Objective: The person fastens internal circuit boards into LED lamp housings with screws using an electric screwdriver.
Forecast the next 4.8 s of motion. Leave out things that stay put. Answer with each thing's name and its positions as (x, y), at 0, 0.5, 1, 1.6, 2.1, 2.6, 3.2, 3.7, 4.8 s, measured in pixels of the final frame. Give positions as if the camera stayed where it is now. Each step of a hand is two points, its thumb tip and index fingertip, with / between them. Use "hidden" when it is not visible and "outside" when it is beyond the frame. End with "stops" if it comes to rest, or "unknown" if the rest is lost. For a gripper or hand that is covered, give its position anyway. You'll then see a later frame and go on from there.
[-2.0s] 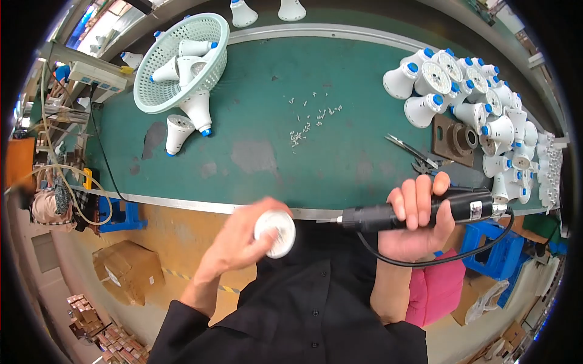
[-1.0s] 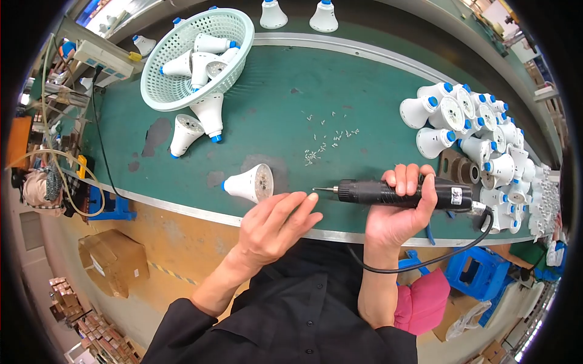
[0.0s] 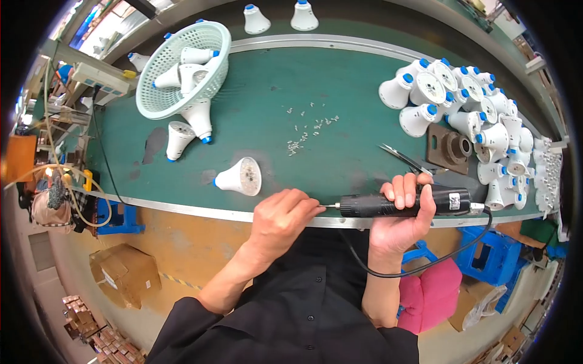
black electric screwdriver: (404, 203) (401, 208) (407, 207) (415, 236) (400, 241) (389, 236) (384, 241) (385, 234) (386, 236)
white lamp housing with blue cap: (240, 177) (240, 177) (240, 177) (278, 243) (291, 250) stops
left hand: (319, 208)/(313, 204) (318, 218)/(313, 213) (263, 211)/(252, 181) (300, 249)/(286, 222) (292, 256)/(299, 234) (295, 256)/(298, 235) stops
right hand: (430, 188)/(424, 182) (423, 198)/(417, 187) (434, 193)/(427, 184) (455, 230)/(447, 212) (422, 241)/(420, 222) (394, 234)/(399, 214) (377, 240)/(389, 219) (385, 224)/(393, 213) (387, 227)/(392, 221)

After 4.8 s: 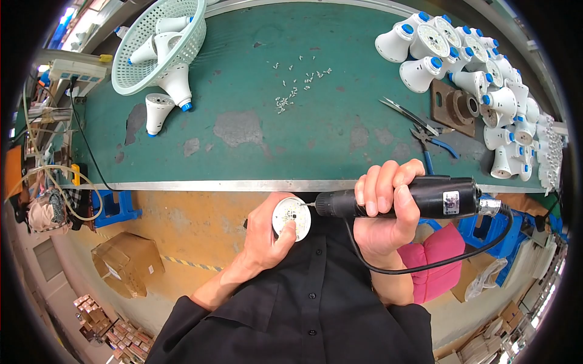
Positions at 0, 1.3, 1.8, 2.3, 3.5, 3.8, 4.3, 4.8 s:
black electric screwdriver: (397, 200) (422, 77) (417, 66) (434, 119) (461, 170) (462, 179) (462, 190) (464, 191)
white lamp housing with blue cap: (291, 218) (246, 138) (252, 135) stops
left hand: (292, 223)/(292, 202) (267, 145)/(253, 113) (265, 102)/(253, 80) (337, 122)/(339, 96) (334, 138)/(333, 130) (332, 142)/(328, 135) (326, 113)/(326, 100) (332, 133)/(334, 119)
right hand: (398, 188)/(403, 181) (447, 54)/(438, 63) (437, 44)/(431, 54) (469, 107)/(457, 105) (474, 151)/(463, 146) (477, 161)/(465, 155) (478, 173)/(469, 166) (479, 176)/(469, 169)

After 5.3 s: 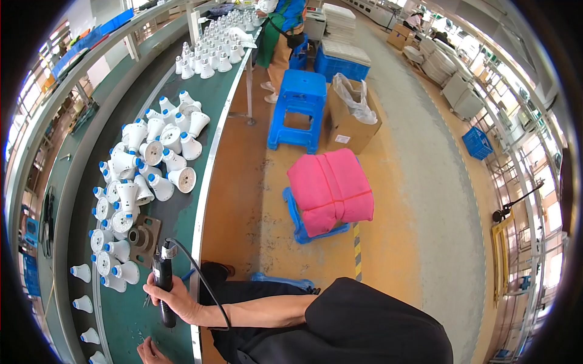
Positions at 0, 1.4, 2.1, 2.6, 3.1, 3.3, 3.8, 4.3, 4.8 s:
black electric screwdriver: (164, 288) (169, 288) (169, 288) (160, 297) (158, 312) (154, 314) (150, 337) (153, 345) (151, 347)
left hand: (151, 342)/(147, 339) (172, 346)/(169, 342) (172, 346)/(167, 343) (176, 351)/(169, 347) (172, 363)/(156, 363) outside outside outside outside
right hand: (146, 286)/(149, 287) (151, 280)/(154, 281) (153, 278)/(156, 279) (147, 290)/(151, 291) (143, 291)/(146, 298) (139, 295)/(140, 298) (135, 322)/(134, 320) (141, 334)/(140, 331) (136, 335)/(138, 331)

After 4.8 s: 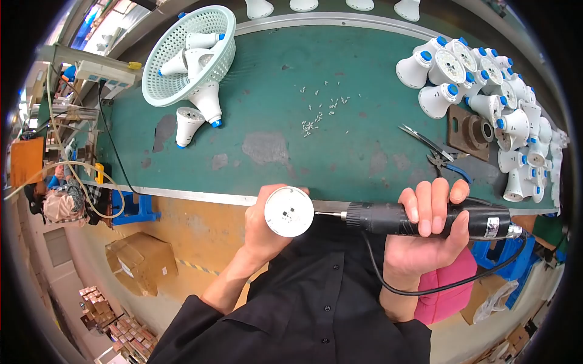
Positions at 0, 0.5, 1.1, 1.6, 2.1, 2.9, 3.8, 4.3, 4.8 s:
black electric screwdriver: (426, 220) (421, 223) (416, 215) (412, 220) (411, 219) (411, 219) (394, 240) (377, 232) (387, 200)
white lamp housing with blue cap: (289, 212) (295, 222) (299, 224) (303, 220) (302, 220) (303, 218) (270, 174) (277, 157) (290, 162)
left hand: (308, 220)/(290, 186) (309, 217)/(294, 198) (306, 217)/(298, 197) (309, 213)/(303, 199) (308, 212)/(302, 199) (312, 211)/(302, 197) (299, 190)/(298, 165) (307, 183)/(314, 164) (322, 187)/(322, 161)
right hand: (467, 215)/(458, 201) (455, 220)/(447, 204) (437, 212)/(433, 190) (420, 208)/(428, 195) (420, 205)/(427, 197) (416, 206)/(424, 196) (356, 245)/(368, 228) (369, 236)/(349, 235) (374, 199)/(359, 192)

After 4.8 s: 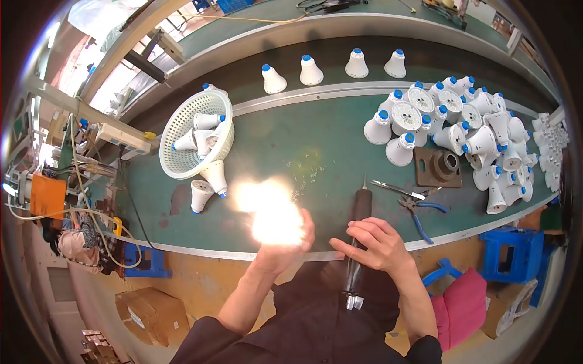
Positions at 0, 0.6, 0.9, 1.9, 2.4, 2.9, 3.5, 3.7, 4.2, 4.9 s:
black electric screwdriver: (358, 244) (358, 240) (357, 240) (367, 245) (358, 263) (361, 232) (364, 217) (365, 218) (353, 237) (355, 236)
white lamp housing with blue cap: (277, 224) (287, 221) (291, 220) (478, 137) (479, 183) (475, 188) stops
white lamp housing with blue cap: (395, 64) (395, 64) (395, 64) (395, 64) (395, 64) (395, 64) (406, 71) (408, 67) (174, 162) (176, 217)
white lamp housing with blue cap: (356, 64) (356, 64) (356, 64) (356, 64) (356, 64) (356, 64) (356, 64) (380, 78) (181, 181) (181, 181)
left hand: (297, 240)/(300, 222) (310, 235)/(308, 217) (317, 239)/(313, 218) (473, 161)/(487, 118) (470, 178)/(484, 180) (470, 103)/(476, 86) (420, 68)/(416, 53) (421, 62)/(412, 50) (169, 166)/(147, 159) (165, 186)/(155, 182)
right hand: (349, 245)/(333, 241) (348, 242)/(335, 237) (346, 243)/(336, 237) (358, 248)/(349, 235) (355, 252)/(348, 236) (354, 248)/(343, 233) (356, 243)/(342, 228) (359, 239)/(344, 225) (339, 242)/(334, 232) (340, 243)/(334, 233)

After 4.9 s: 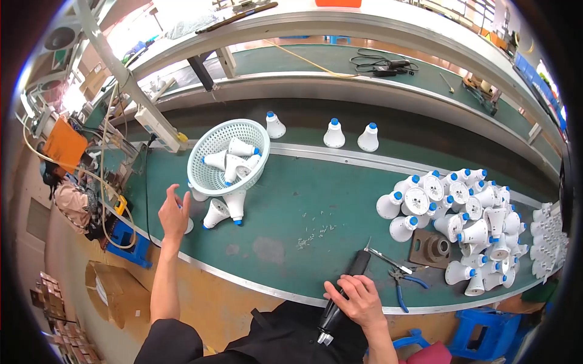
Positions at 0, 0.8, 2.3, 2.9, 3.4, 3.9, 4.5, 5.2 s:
black electric screwdriver: (344, 291) (348, 289) (394, 300) (397, 293) (395, 266) (386, 264) (387, 294) (388, 300)
white lamp housing with blue cap: (334, 134) (334, 134) (221, 255) stops
white lamp housing with blue cap: (274, 126) (274, 126) (274, 126) (285, 128) (292, 271) (276, 269) stops
left hand: (187, 193)/(178, 186) (353, 136)/(340, 103) (244, 227)/(229, 212) (279, 124)/(280, 123) (279, 280)/(291, 257) (300, 285)/(295, 256) (323, 279)/(322, 274) (321, 291)/(325, 282)
right hand: (330, 294)/(328, 284) (341, 293)/(331, 285) (392, 300)/(412, 275) (398, 288)/(407, 282) (417, 253)/(411, 257) (406, 249)/(401, 254) (419, 285)/(412, 283) (419, 290)/(411, 288)

